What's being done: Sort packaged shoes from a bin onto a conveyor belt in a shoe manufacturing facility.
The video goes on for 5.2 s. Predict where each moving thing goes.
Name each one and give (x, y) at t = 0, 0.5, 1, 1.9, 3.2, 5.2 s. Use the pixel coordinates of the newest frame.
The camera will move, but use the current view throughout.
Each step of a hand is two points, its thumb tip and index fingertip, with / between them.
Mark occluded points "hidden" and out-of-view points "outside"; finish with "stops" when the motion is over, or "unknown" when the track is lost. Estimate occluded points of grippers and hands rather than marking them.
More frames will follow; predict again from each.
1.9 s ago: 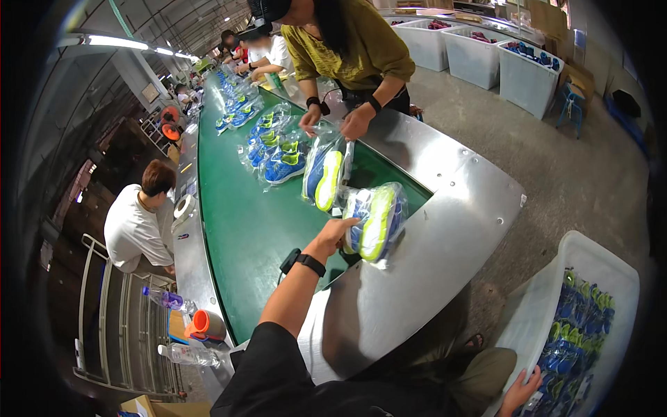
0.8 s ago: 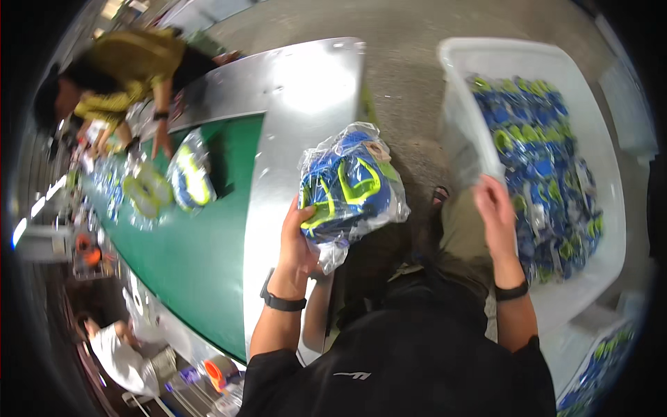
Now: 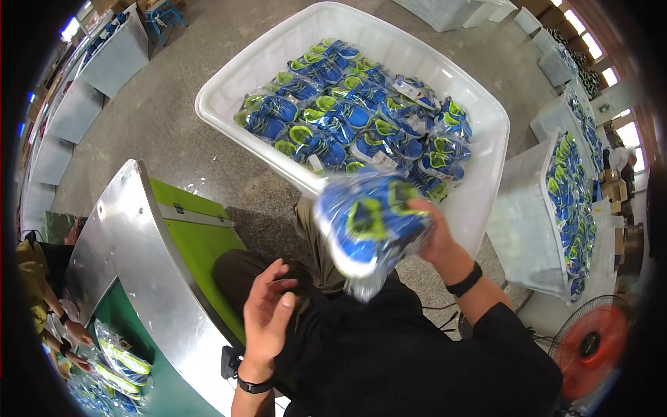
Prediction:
bagged pair of blue and lime sneakers: (370, 224) (407, 218) hidden hidden hidden hidden
bagged pair of blue and lime sneakers: (123, 352) (123, 352) (123, 352) (134, 344) (241, 292) (418, 202)
bagged pair of blue and lime sneakers: (115, 378) (115, 378) (115, 378) (115, 378) (115, 378) (127, 347)
left hand: (290, 295)/(279, 263) (234, 315)/(227, 300) (214, 323)/(202, 312) (145, 362)/(151, 362) (216, 327)/(184, 284) (133, 356)/(131, 356)
right hand: (414, 204)/(391, 195) (431, 214)/(429, 214) (413, 190)/(417, 174) (344, 197)/(337, 171) (294, 249)/(283, 219) (339, 204)/(338, 184)

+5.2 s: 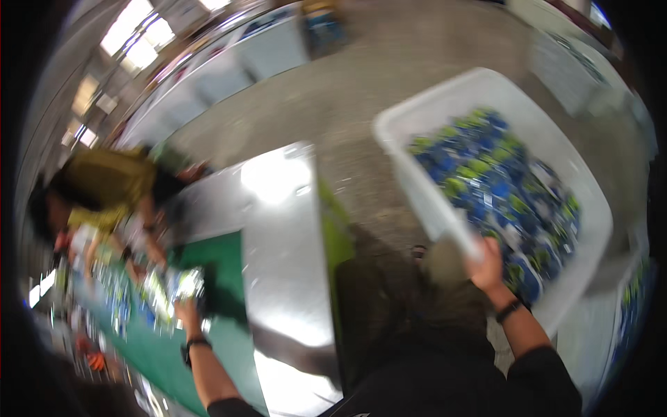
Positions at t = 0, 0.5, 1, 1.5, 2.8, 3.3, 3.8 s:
bagged pair of blue and lime sneakers: (188, 286) (200, 317) (217, 315) (312, 313) (309, 306) (365, 274) (494, 104)
left hand: (186, 296)/(184, 295) (188, 346)/(201, 330) (203, 341)/(211, 318) (292, 343)/(311, 315) (298, 331)/(320, 306) (342, 326)/(365, 298) (308, 326)/(324, 310)
right hand: (470, 257)/(476, 240) (469, 257)/(476, 241) (467, 240)/(468, 221) (332, 287)/(325, 275) (348, 358)/(316, 317) (419, 306)/(405, 279) (510, 130)/(521, 101)

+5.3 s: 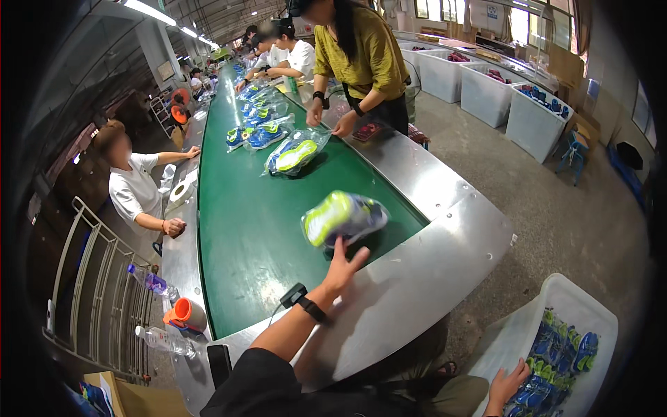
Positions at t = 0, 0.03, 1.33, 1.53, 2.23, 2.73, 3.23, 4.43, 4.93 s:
bagged pair of blue and lime sneakers: (344, 219) (347, 228) (450, 344) (542, 334) (571, 348) stops
bagged pair of blue and lime sneakers: (240, 137) (240, 137) (240, 137) (240, 137) (240, 137) (240, 137) (261, 227) (468, 326) (543, 348)
left hand: (355, 245)/(346, 234) (351, 240)/(348, 238) (444, 351)/(459, 354) (435, 347)/(446, 347) (381, 299)/(393, 302) (279, 231)/(266, 222) (267, 246)/(253, 238) (407, 312)/(419, 309) (430, 359)/(435, 340)
right hand: (504, 373)/(523, 359) (504, 373)/(524, 360) (463, 396)/(493, 371) (539, 381)/(567, 360) (509, 357)/(529, 343) (514, 360)/(532, 345) (512, 362)/(531, 346) (420, 372)/(449, 340) (525, 383)/(555, 364)

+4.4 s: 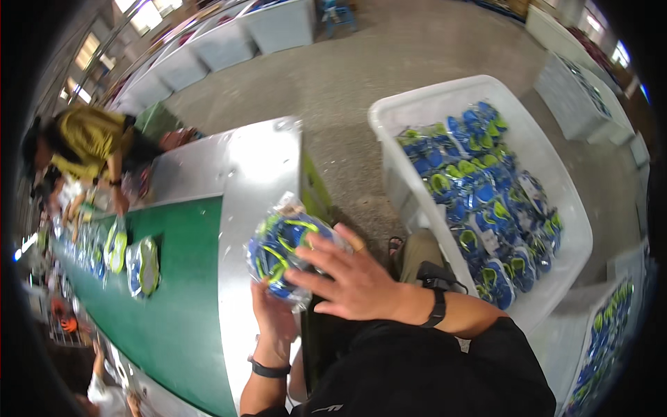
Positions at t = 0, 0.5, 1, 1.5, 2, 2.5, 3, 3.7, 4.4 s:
bagged pair of blue and lime sneakers: (290, 250) (418, 170) (443, 135) stops
bagged pair of blue and lime sneakers: (143, 267) (143, 267) (143, 267) (143, 267) (145, 280) (183, 281) (194, 267) (356, 246) (447, 110)
left hand: (264, 279)/(276, 263) (323, 289)/(316, 268) (267, 305)/(269, 293) (218, 274)/(214, 265) (163, 281)/(145, 284) (174, 298)/(191, 283) (177, 294)/(186, 271) (333, 276)/(345, 250) (251, 255)/(250, 248)
right hand: (322, 311)/(293, 274) (438, 213)/(442, 174) (426, 182)/(432, 161) (414, 193)/(419, 170) (408, 194)/(411, 172) (417, 195)/(421, 171) (414, 197)/(419, 178) (393, 286)/(387, 264) (455, 147)/(461, 119)

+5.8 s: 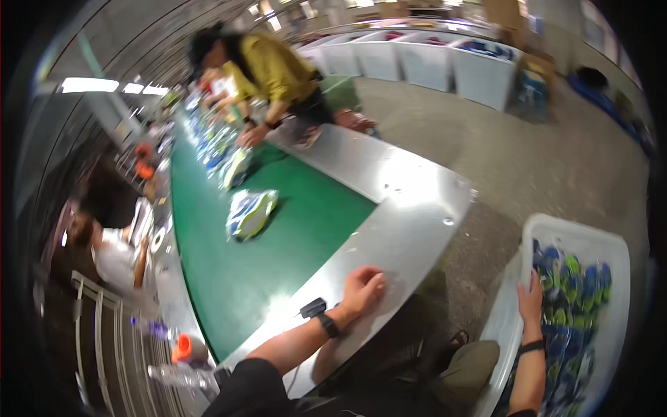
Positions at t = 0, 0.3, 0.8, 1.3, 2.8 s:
bagged pair of blue and lime sneakers: (251, 213) (251, 213) (247, 220) (264, 240) (532, 342)
left hand: (381, 275)/(382, 271) (372, 267)/(375, 265) (269, 227)/(249, 220) (281, 250)/(278, 249) (418, 334)/(428, 323)
right hand: (520, 286)/(532, 270) (510, 292)/(525, 271) (511, 294)/(525, 275) (512, 294)/(524, 275) (503, 370)/(528, 349)

